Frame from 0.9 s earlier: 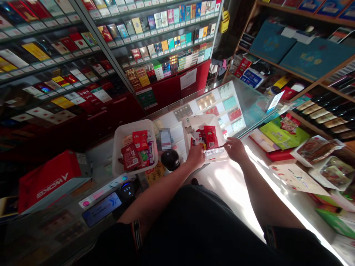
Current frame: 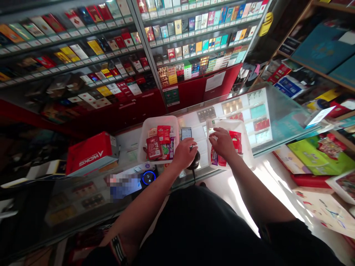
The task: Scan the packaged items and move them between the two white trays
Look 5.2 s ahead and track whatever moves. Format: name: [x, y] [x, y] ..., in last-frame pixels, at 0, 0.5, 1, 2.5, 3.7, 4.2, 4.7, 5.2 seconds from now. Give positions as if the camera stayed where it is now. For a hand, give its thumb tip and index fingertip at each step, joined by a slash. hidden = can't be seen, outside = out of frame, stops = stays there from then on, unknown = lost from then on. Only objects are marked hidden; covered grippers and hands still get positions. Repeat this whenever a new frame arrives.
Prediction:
dark red snack pouch: [153, 147] [153, 147] [154, 148] [158, 138] [190, 137] [204, 132] [229, 138] [236, 146]
left hand: [196, 146]/[198, 146] [158, 148]/[160, 147] [149, 152]/[150, 152] [152, 141]/[153, 143] [181, 138]/[182, 140] [196, 134]/[197, 136] [222, 139]/[224, 145] [232, 146]/[232, 152]
right hand: [210, 137]/[208, 138] [179, 140]/[178, 142] [159, 148]/[162, 149] [164, 140]/[165, 143] [195, 140]/[191, 141] [212, 136]/[209, 139] [240, 139]/[235, 143] [244, 144]/[242, 144]

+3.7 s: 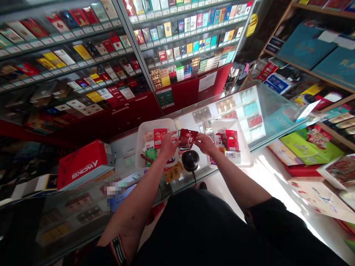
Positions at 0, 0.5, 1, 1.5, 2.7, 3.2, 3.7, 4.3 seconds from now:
dark red snack pouch: [187, 139] [201, 133] [226, 137] [232, 144] [236, 146] stops
thin red sausage stick: [147, 159] [147, 159] [147, 159] [147, 159] [147, 159] [150, 160] [152, 160] [152, 150]
left hand: [179, 141]/[181, 143] [194, 136]/[195, 137] [220, 139]/[222, 145] [230, 144]/[230, 151] [163, 149]/[166, 150] [139, 160]/[143, 156] [142, 158]/[145, 156] [140, 151]/[142, 152]
right hand: [194, 142]/[189, 143] [210, 136]/[208, 139] [237, 137]/[233, 141] [241, 142]/[239, 142] [179, 143]/[178, 143] [153, 160]/[157, 158] [151, 164]/[157, 160] [159, 152]/[159, 153]

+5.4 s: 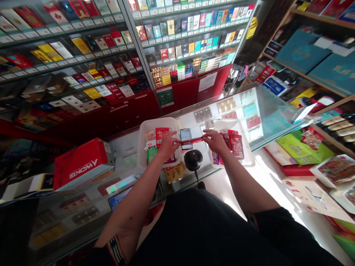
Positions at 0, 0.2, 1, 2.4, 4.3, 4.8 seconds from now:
thin red sausage stick: [191, 140] [194, 142] [205, 139] [219, 146] [210, 153] [210, 153]
left hand: [179, 144]/[180, 144] [182, 145]/[183, 145] [194, 143]/[195, 143] [222, 158]/[222, 155] [147, 156]/[148, 155] [145, 150]/[144, 152]
right hand: [204, 138]/[201, 139] [206, 139]/[204, 139] [217, 134]/[213, 134] [215, 136]/[213, 137] unknown

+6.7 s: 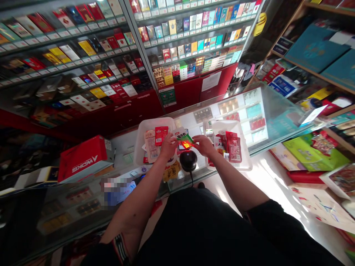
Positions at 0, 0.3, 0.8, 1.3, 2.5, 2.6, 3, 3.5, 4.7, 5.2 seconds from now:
green and white snack packet: [185, 137] [183, 141] [184, 139] [205, 134] [237, 153] stops
pale pink flat snack packet: [150, 145] [150, 145] [150, 145] [150, 145] [150, 145] [150, 145] [150, 145] [150, 145] [151, 148] [153, 137]
right hand: [193, 144]/[191, 144] [193, 145]/[190, 146] [193, 142]/[192, 143] [213, 142]/[211, 145] [242, 149]/[241, 150] [241, 148]/[240, 150] [212, 142]/[213, 143] [171, 143]/[173, 143] unknown

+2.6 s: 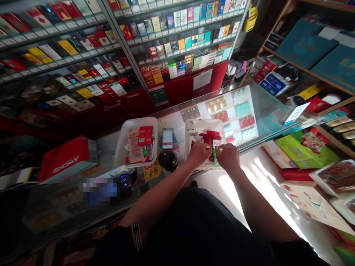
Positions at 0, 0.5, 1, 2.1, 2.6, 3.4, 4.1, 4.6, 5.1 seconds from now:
pale pink flat snack packet: [135, 146] [135, 146] [135, 146] [133, 148] [131, 138] [162, 133] [170, 129] [192, 134] [197, 142]
left hand: [210, 149]/[211, 149] [176, 146]/[178, 144] [131, 146]/[132, 143] [126, 154]/[126, 155] [122, 147]/[124, 150] [153, 140]/[154, 143] [159, 137]/[161, 138] [182, 139]/[184, 142] [189, 146]/[190, 148]
right hand: [218, 148]/[218, 149] [188, 142]/[190, 143] [146, 144]/[150, 144] unknown

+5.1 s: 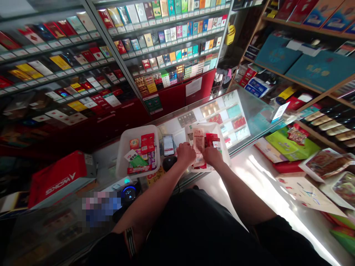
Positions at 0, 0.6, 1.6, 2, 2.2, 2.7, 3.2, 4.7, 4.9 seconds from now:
slim pale pink snack stick: hidden hidden hidden hidden [152, 154] [153, 153] [152, 156] [162, 151] [162, 150]
left hand: [192, 149]/[193, 152] [198, 153]/[195, 152] [166, 155]/[167, 154] [149, 160]/[150, 159] [150, 162]/[150, 163] [154, 166]/[151, 164] [150, 166]/[150, 166] [150, 149]/[153, 150] [151, 149]/[153, 149]
right hand: [202, 149]/[204, 154] [206, 149]/[209, 153] [178, 144]/[182, 145] [161, 144]/[164, 145] [155, 146]/[156, 147] [152, 148]/[153, 145] [153, 146]/[152, 145] [174, 147]/[172, 149] [175, 147]/[172, 148]

